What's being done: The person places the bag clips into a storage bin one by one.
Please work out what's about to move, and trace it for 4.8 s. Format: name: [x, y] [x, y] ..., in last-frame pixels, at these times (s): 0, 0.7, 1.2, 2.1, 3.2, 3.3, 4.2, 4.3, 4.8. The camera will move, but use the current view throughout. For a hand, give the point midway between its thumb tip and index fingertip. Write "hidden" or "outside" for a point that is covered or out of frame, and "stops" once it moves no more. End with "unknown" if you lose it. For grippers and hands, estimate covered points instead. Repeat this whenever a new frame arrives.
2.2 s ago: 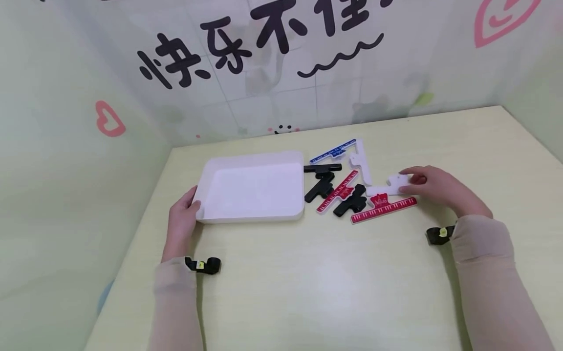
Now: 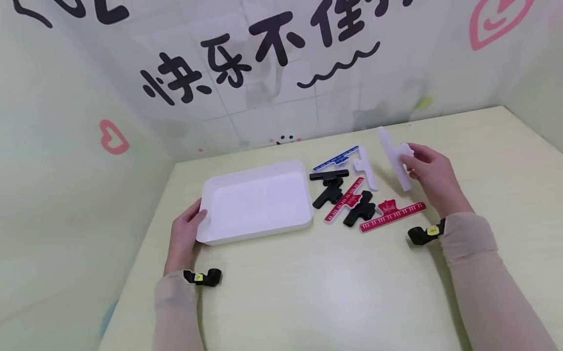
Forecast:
white bag clip: [397, 158] [352, 151] [310, 157] [272, 193] [273, 226] [273, 226] [275, 225] [279, 223] [279, 223]
right hand: [394, 151] [351, 143] [308, 148] [261, 180] [258, 216] [258, 217] [261, 209] [262, 201] [272, 182]

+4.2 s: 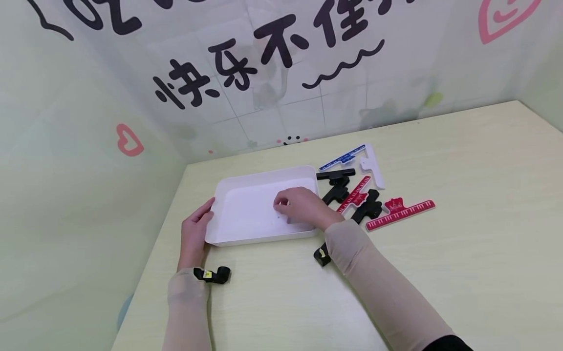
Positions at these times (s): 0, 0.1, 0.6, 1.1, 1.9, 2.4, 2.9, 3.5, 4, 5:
black bag clip: [336, 175] [336, 175] [336, 175] [336, 175] [336, 175] [336, 175] [343, 170] [339, 175] [332, 179] [328, 159]
right hand: [268, 208] [269, 200] [278, 181] [301, 168] [342, 157] [334, 164] [327, 173] [326, 177] [325, 176] [327, 165]

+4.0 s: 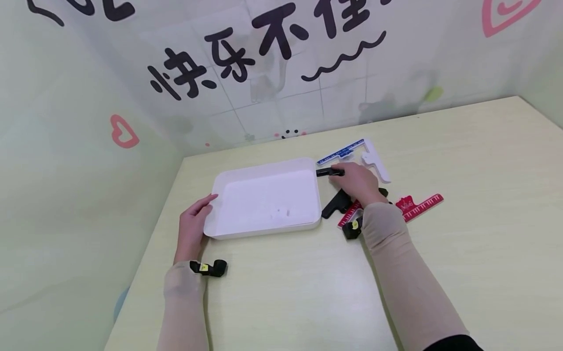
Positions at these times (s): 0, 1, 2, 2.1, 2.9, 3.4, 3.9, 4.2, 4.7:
black bag clip: [332, 173] [329, 159] [310, 170] [303, 171] [283, 181] [281, 193] [284, 201] [287, 205] [287, 208]
right hand: [323, 171] [326, 160] [317, 156] [312, 158] [284, 173] [278, 184] [277, 190] [280, 193] [277, 197]

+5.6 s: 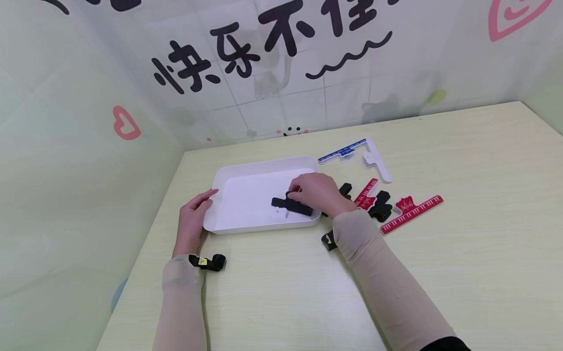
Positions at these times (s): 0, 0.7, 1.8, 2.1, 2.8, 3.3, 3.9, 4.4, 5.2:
white bag clip: [376, 160] [376, 160] [376, 160] [376, 160] [376, 160] [382, 162] [383, 157] [382, 158] [360, 144]
right hand: [282, 196] [282, 195] [311, 156] [329, 152] [346, 153] [352, 153] [355, 149] [355, 149] [335, 144]

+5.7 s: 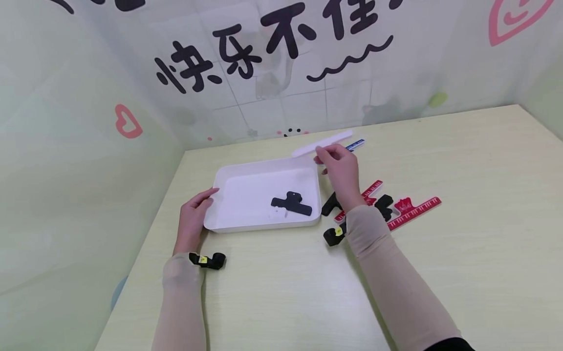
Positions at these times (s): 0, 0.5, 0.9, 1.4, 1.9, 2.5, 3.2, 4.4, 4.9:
white bag clip: [323, 144] [296, 163] [279, 175] [271, 187] [268, 193] [267, 200] stops
right hand: [310, 149] [287, 164] [270, 177] [262, 187] [259, 192] [258, 200] [257, 200] [260, 198] [268, 184]

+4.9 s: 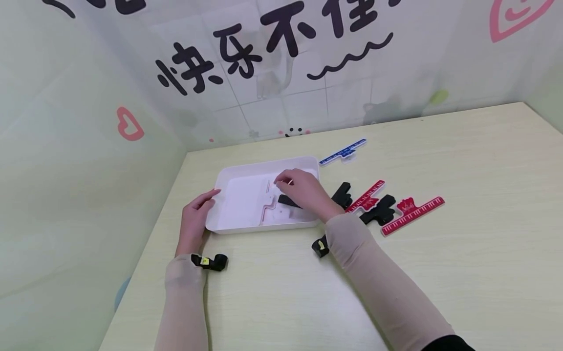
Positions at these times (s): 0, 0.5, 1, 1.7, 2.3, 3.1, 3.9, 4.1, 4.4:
red piano-pattern clip: [413, 214] [413, 214] [413, 214] [413, 214] [413, 214] [393, 217] [391, 209] [394, 210] [387, 199]
right hand: [268, 184] [280, 174] [306, 177] [355, 191] [382, 199] [385, 206] [393, 200] [395, 199] [389, 188]

